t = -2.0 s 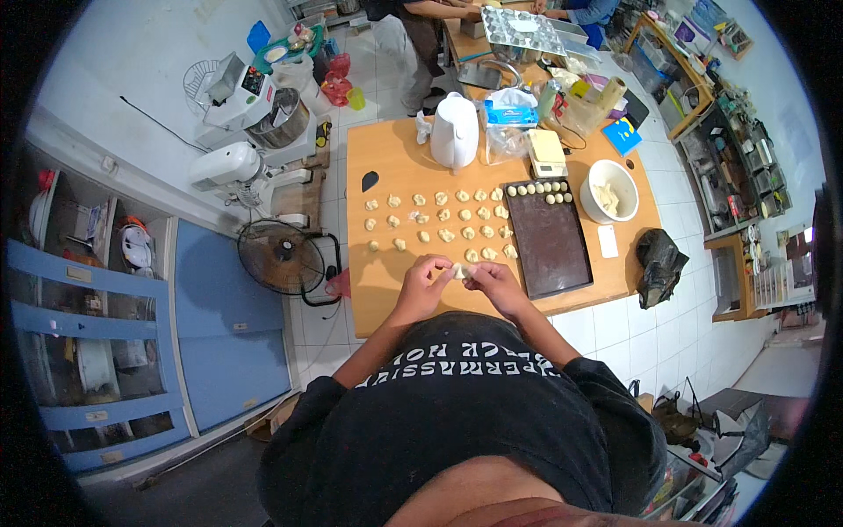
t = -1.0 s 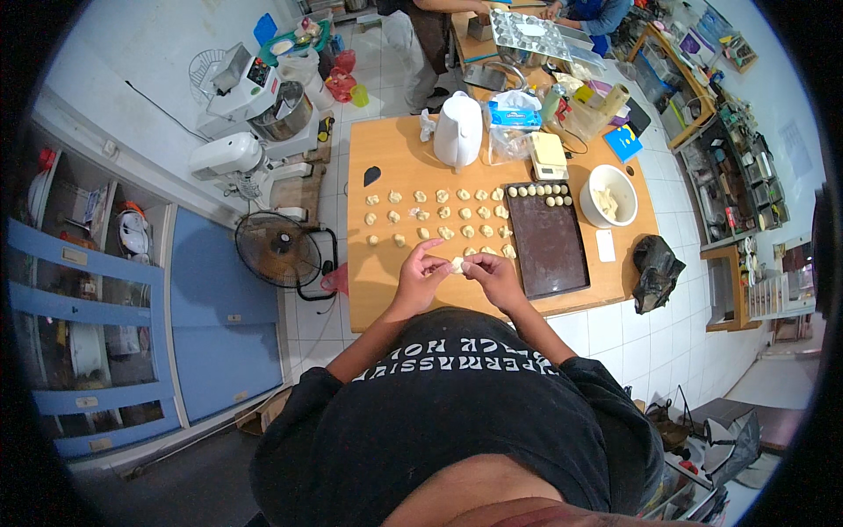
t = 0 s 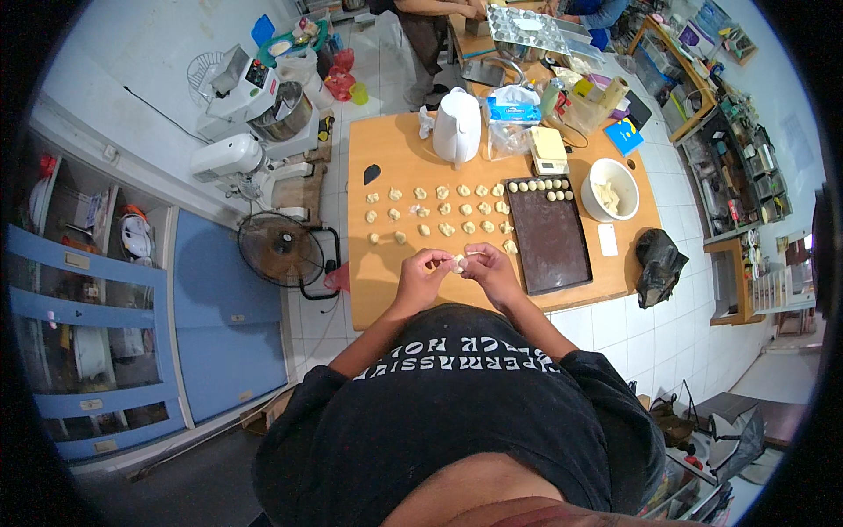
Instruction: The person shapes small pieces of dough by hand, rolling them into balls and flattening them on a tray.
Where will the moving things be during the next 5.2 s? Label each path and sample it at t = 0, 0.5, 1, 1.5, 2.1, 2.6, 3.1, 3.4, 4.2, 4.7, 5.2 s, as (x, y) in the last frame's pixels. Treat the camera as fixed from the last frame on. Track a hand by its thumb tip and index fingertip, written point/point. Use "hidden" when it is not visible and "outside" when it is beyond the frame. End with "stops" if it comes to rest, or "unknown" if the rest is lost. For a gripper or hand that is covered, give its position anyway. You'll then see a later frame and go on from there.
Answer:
small pale dough piece: (458, 263) (462, 258) (459, 258) (459, 258) (460, 258) (456, 261) (460, 262) (465, 258) (484, 268) (531, 262) (562, 248)
left hand: (452, 264)/(450, 258) (452, 262)/(455, 258) (447, 259)/(442, 241) (450, 262)/(440, 240) (446, 262)/(453, 258) (445, 262)/(452, 258) (450, 263)/(455, 253) (457, 263)/(458, 254) (480, 274)/(475, 265) (524, 267)/(521, 263) (555, 251)/(556, 248)
right hand: (464, 262)/(465, 252) (465, 261)/(469, 252) (464, 260)/(467, 243) (463, 261)/(466, 254) (462, 263)/(469, 241) (463, 263)/(465, 243) (469, 260)/(469, 241) (475, 252)/(475, 243) (489, 271)/(483, 275) (537, 266)/(536, 255) (567, 251)/(564, 245)

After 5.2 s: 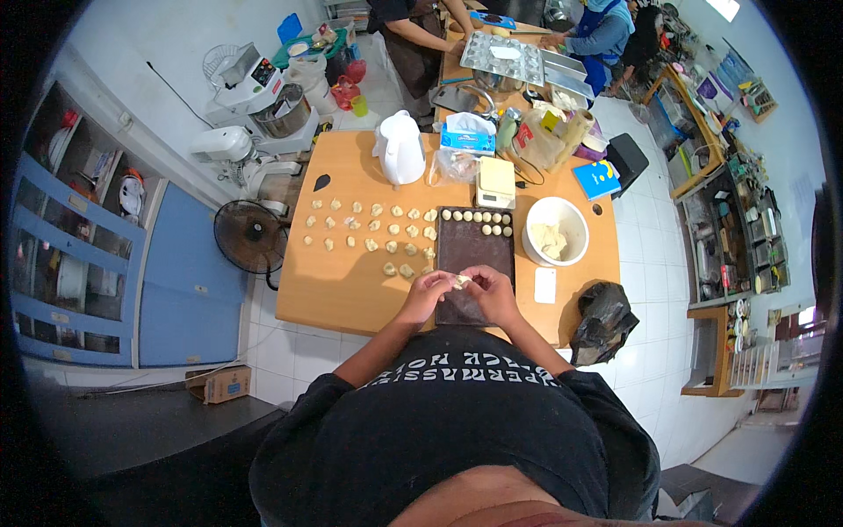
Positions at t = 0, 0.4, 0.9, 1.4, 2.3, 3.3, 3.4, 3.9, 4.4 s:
small pale dough piece: (461, 281) (477, 270) (463, 274) (473, 265) (460, 265) (461, 271) (460, 273) (469, 276) (456, 281)
left hand: (452, 282)/(457, 280) (471, 271)/(466, 252) (460, 278)/(451, 254) (467, 275)/(455, 243) (455, 267)/(435, 240) (456, 273)/(452, 260) (455, 272)/(447, 253) (464, 276)/(465, 265) (452, 284)/(451, 273)
right hand: (465, 285)/(464, 278) (482, 280)/(480, 266) (471, 277)/(469, 274) (477, 267)/(480, 255) (471, 271)/(468, 258) (467, 276)/(465, 266) (466, 280)/(466, 267) (472, 282)/(472, 274) (464, 289)/(459, 285)

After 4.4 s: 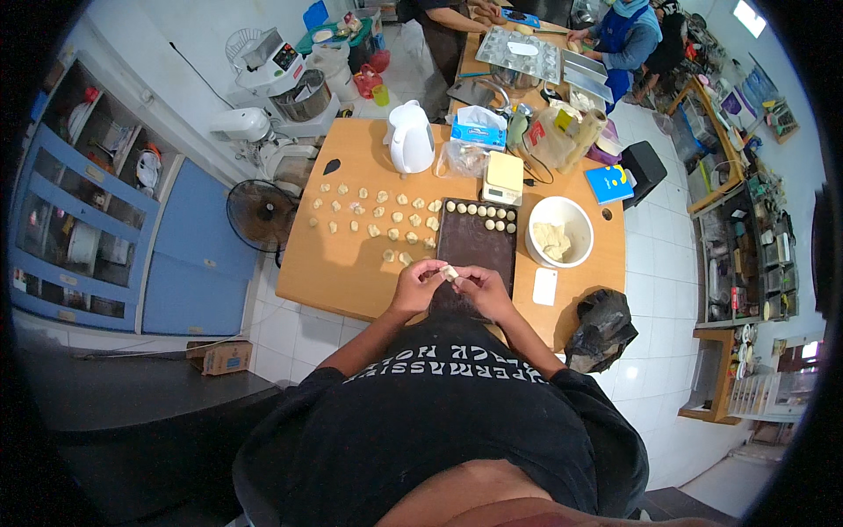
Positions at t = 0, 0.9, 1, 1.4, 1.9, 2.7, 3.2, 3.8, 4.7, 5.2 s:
small pale dough piece: (449, 273) (408, 271) (402, 267) (373, 259) (354, 251) (354, 249) (347, 249) stops
left hand: (445, 275)/(446, 264) (403, 270)/(395, 247) (395, 266)/(385, 241) (366, 258)/(361, 234) (348, 251)/(354, 240) (343, 250)/(349, 229) (341, 250)/(340, 230) (346, 253)/(351, 243) (348, 249)/(355, 248) (345, 247)/(352, 250)
right hand: (456, 280)/(452, 276) (404, 282)/(412, 265) (396, 279)/(403, 260) (367, 265)/(373, 254) (352, 257)/(354, 247) (352, 257)/(357, 245) (348, 258)/(349, 253) (351, 253)/(353, 250) (350, 252)/(358, 247) (340, 254)/(343, 241)

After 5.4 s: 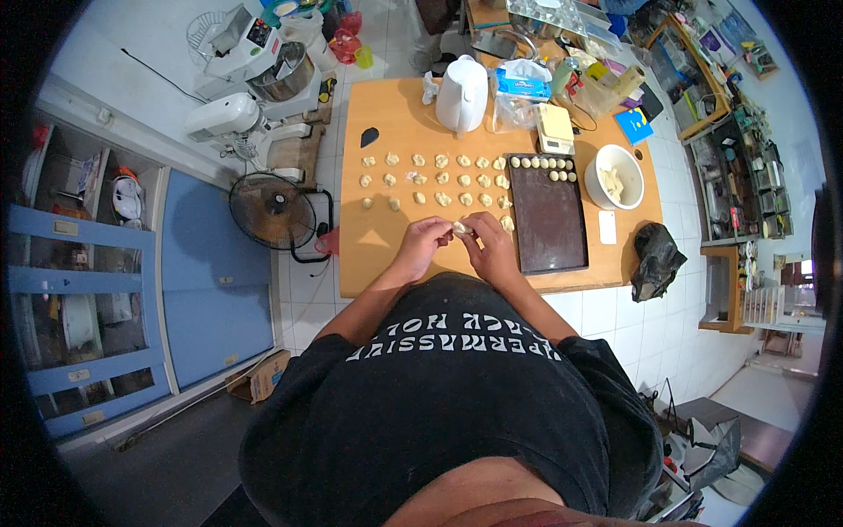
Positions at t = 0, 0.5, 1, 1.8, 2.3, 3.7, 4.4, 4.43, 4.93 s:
left hand: (449, 225)/(453, 228) (455, 231)/(435, 208) (456, 229)/(436, 196) (451, 235)/(442, 208) (450, 231)/(439, 201) (451, 233)/(450, 228) (445, 233)/(445, 229) stops

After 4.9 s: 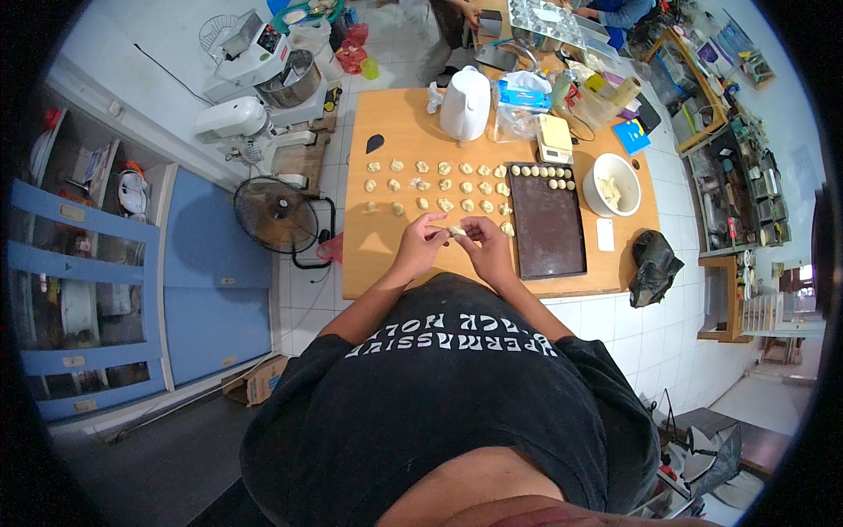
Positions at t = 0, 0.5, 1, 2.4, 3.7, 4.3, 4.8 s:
small pale dough piece: (457, 231) (468, 242) (509, 248) (557, 228) (554, 219) (548, 221) (555, 217)
left hand: (447, 232)/(448, 225) (459, 244)/(465, 244) (499, 249)/(503, 253) (554, 232)/(554, 226) (548, 225)/(547, 211) (538, 219)/(522, 205) (554, 219)/(551, 206)
right hand: (461, 235)/(464, 227) (470, 248)/(473, 237) (512, 255)/(516, 246) (565, 228)/(563, 223) (563, 218)/(564, 208) (563, 228)/(569, 194) (561, 216)/(554, 222)

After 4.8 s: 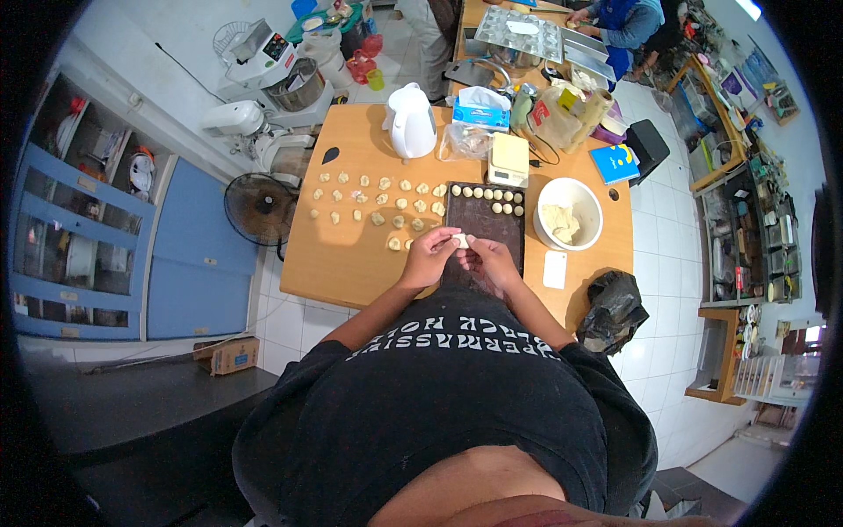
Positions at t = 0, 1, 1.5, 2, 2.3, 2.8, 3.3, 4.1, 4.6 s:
small pale dough piece: (461, 241) (458, 238) (464, 241) (460, 244) (463, 247) (461, 238) (454, 237) (420, 245) (404, 258)
left hand: (457, 243)/(458, 228) (450, 242)/(458, 235) (452, 244)/(458, 234) (452, 244)/(462, 245) (452, 246)/(461, 252) (451, 242)/(459, 248) (446, 240)/(457, 244) (414, 252)/(417, 246) (324, 235)/(328, 225)
right hand: (469, 241)/(462, 246) (467, 248)/(464, 237) (469, 250)/(470, 241) (464, 254)/(467, 245) (466, 255)/(468, 241) (464, 250)/(463, 238) (458, 246)/(457, 224) (427, 249)/(428, 238) (405, 263)/(410, 256)

